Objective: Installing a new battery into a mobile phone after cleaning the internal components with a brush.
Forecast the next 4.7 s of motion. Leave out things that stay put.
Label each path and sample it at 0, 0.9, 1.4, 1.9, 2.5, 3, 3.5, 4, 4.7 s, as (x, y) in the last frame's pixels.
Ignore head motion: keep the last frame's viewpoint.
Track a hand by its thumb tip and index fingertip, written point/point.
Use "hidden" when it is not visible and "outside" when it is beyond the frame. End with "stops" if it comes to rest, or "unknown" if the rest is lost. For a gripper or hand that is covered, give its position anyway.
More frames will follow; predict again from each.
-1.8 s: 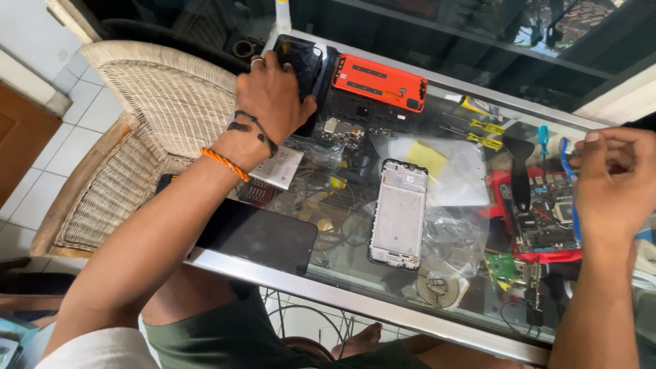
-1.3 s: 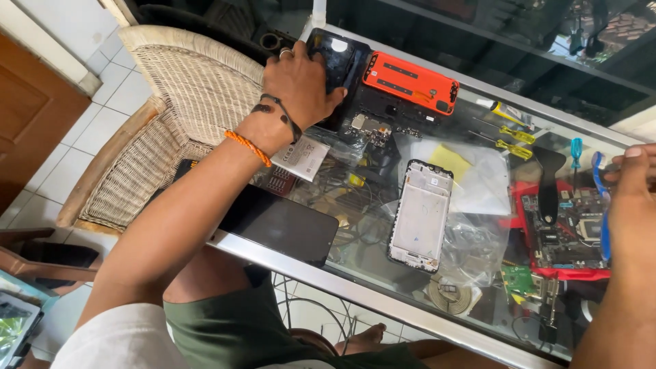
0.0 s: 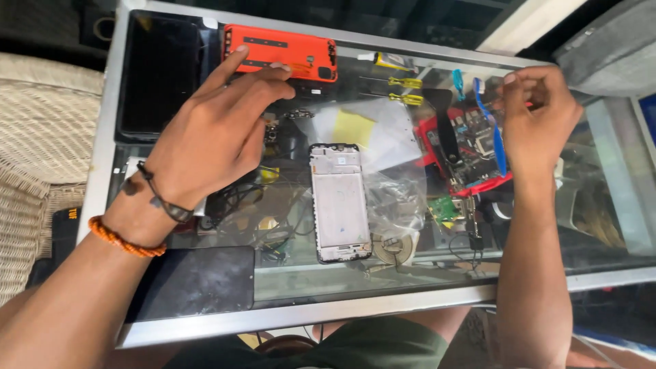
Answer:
left hand: (248, 113)/(287, 96) (259, 108)/(291, 112) (267, 114)/(295, 113) (299, 156)/(312, 139) (321, 182)/(328, 143) (286, 142)/(303, 123) (255, 120)/(255, 110) (247, 143)/(268, 113) (251, 157)/(272, 103)
right hand: (513, 74)/(512, 81) (498, 112)/(485, 99) (494, 96)/(479, 88) (453, 98)/(444, 95) (350, 176)/(344, 139) (354, 167)/(348, 139) (374, 142)/(366, 131) stops

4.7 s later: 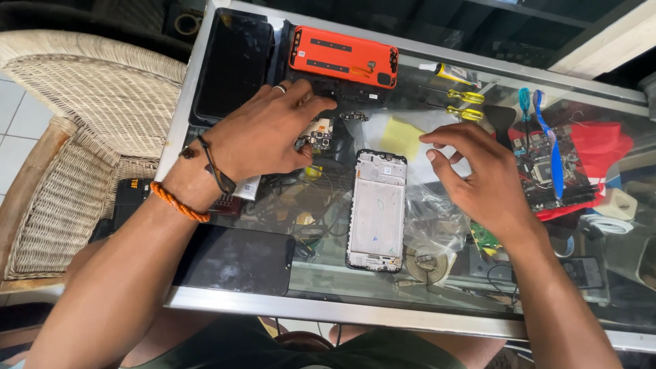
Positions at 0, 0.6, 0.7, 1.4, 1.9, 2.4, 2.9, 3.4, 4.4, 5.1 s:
phone motherboard: (318, 134) (317, 135) (316, 137) (314, 137) (374, 139) (389, 153) (382, 155) (384, 153) (390, 156) (393, 158)
left hand: (305, 155)/(332, 105) (300, 140)/(332, 113) (293, 139)/(331, 113) (297, 155)/(329, 103) (361, 159)/(385, 100) (384, 166)/(400, 124) (387, 156)/(387, 133) (385, 152)/(376, 135) (379, 148)/(380, 135) (382, 150)/(378, 146)
right hand: (431, 154)/(424, 144) (431, 154)/(424, 145) (432, 153)/(425, 143) (434, 153)/(427, 143) (414, 161)/(418, 134) (405, 170)/(407, 145) (407, 167)/(404, 146) (403, 175)/(401, 163) (419, 166)/(423, 150) (423, 166)/(425, 151)

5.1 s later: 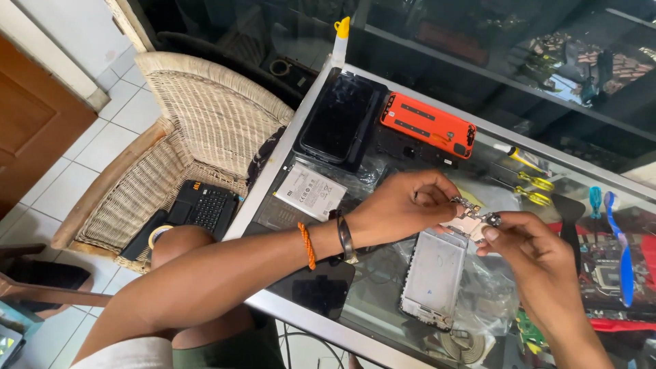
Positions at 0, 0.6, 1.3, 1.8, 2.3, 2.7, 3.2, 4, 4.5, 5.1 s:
phone motherboard: (470, 220) (471, 222) (457, 229) (453, 228) (453, 229) (451, 229) stops
left hand: (461, 211)/(457, 207) (458, 214)/(459, 207) (424, 237)/(454, 200) (427, 240)/(454, 204) (431, 240)/(449, 212) (431, 242)/(445, 211) (431, 239)/(446, 211) (430, 240)/(444, 212) (429, 240)/(444, 216) (430, 238)/(440, 219)
right hand: (490, 236)/(494, 222) (489, 237)/(494, 227) (482, 240)/(482, 230) (476, 240)/(474, 229) (468, 242)/(467, 222) (459, 254)/(466, 219) (461, 252)/(462, 220) (465, 251)/(465, 224) (459, 243)/(455, 218) (458, 245)/(455, 218)

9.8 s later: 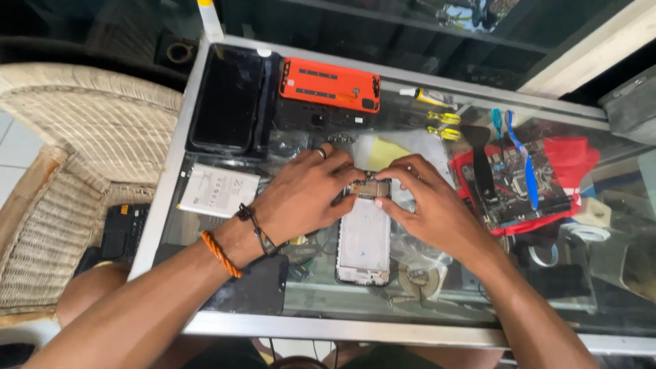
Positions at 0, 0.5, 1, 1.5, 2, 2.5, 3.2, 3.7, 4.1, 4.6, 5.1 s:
phone motherboard: (369, 187) (363, 188) (391, 183) (390, 184) (379, 183) (376, 183) (377, 182) (371, 182) stops
left hand: (354, 196)/(353, 182) (351, 195)/(359, 178) (353, 195)/(362, 174) (352, 197)/(359, 176) (352, 194)/(362, 169) (352, 194)/(364, 169) (354, 198)/(367, 183) (354, 201)/(369, 173) (357, 198)/(363, 173) (354, 200)/(356, 180) (350, 199)/(354, 179)
right hand: (382, 201)/(375, 175) (430, 218)/(425, 211) (488, 255)/(434, 256) (580, 129)/(556, 120) (547, 130)/(525, 123) (501, 134)/(485, 130) (399, 190)/(383, 186) (390, 190)/(381, 190) stops

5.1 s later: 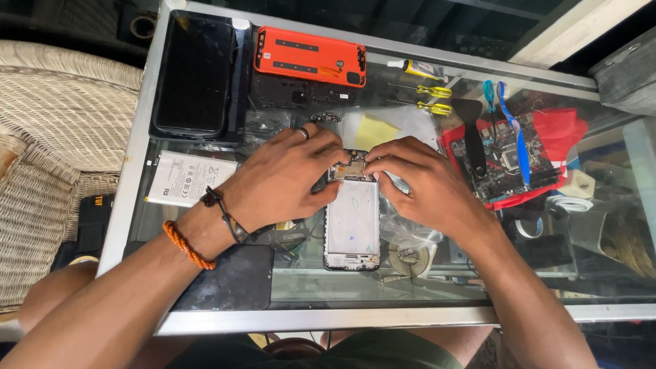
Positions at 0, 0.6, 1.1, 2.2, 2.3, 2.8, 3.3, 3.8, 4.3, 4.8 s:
phone motherboard: (352, 166) (340, 162) (334, 176) (334, 176) (334, 176) (334, 176) (334, 176) (334, 176) hidden hidden
small narrow circuit board: (325, 118) (325, 118) (325, 118) (329, 117) (329, 117) (347, 131) (376, 160) stops
left hand: (336, 184)/(339, 162) (325, 173)/(337, 142) (287, 112)/(313, 97) (315, 120)/(324, 111) (315, 120)/(326, 110) (334, 135)/(355, 119) (354, 153)/(371, 153) (353, 159)/(353, 144) (346, 140)/(336, 155) (347, 138)/(337, 157)
right hand: (378, 175)/(366, 174) (373, 173)/(360, 164) (380, 173)/(370, 157) (400, 154)/(386, 149) (399, 154)/(385, 147) (398, 148)/(389, 138) (383, 160)/(385, 145) (382, 158)/(385, 146) (388, 155)/(388, 143) (380, 167)/(384, 145)

